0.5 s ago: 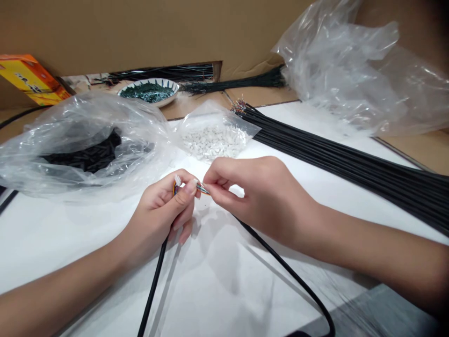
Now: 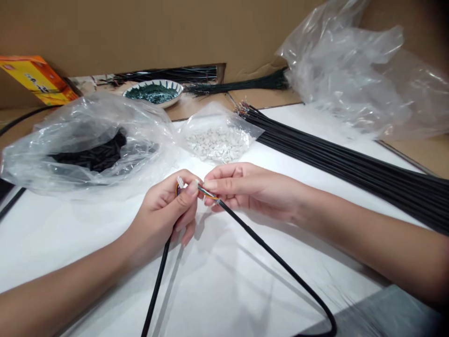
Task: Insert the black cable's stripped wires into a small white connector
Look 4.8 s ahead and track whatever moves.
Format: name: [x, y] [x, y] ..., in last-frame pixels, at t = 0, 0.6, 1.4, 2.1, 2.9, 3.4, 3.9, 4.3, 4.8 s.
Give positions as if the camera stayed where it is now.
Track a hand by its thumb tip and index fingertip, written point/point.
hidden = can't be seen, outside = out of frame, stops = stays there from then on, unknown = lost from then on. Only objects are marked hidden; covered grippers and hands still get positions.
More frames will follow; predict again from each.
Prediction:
black cable with stripped wires: [276, 257] [275, 255] [292, 270] [293, 272] [291, 273] [296, 276] [280, 259] [277, 264] [278, 271]
small white connector: [197, 186] [198, 184] [199, 188] [199, 189] [200, 189] [204, 195] [204, 194] [210, 209] [210, 216]
left hand: [200, 187]/[199, 198] [199, 185]/[199, 196] [201, 187]/[197, 201] [200, 188]/[195, 203] [200, 187]/[196, 203] [205, 195]/[199, 212] [205, 193]/[202, 210] [206, 213]/[204, 229] [201, 219]/[194, 238]
right hand: [204, 187]/[204, 190] [208, 188]/[208, 188] [219, 198]/[213, 198] [216, 199]/[212, 196] [215, 200]/[210, 195] [216, 204]/[213, 199] [215, 193]/[217, 196] [214, 219]/[222, 219] [214, 222]/[221, 221]

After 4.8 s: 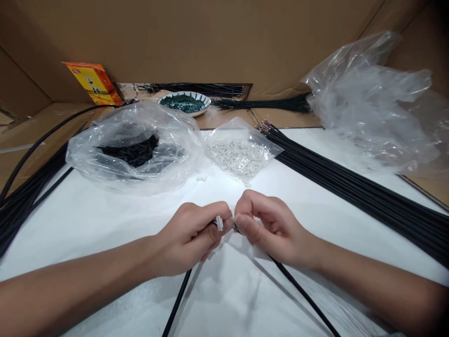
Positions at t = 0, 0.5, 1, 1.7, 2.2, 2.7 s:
black cable with stripped wires: [296, 284] [290, 269] [289, 267] [284, 262] [280, 263] [284, 265]
small white connector: [232, 223] [231, 210] [230, 209] [229, 207] [231, 212] [232, 214]
left hand: [224, 224]/[215, 240] [228, 212]/[225, 229] [233, 205]/[224, 223] [229, 204]/[224, 222] [231, 209]/[221, 231] [231, 216]/[224, 234]
right hand: [236, 229]/[243, 229] [238, 212]/[238, 217] [233, 201]/[233, 214] [239, 212]/[243, 223] [235, 211]/[249, 228] [235, 215]/[251, 229]

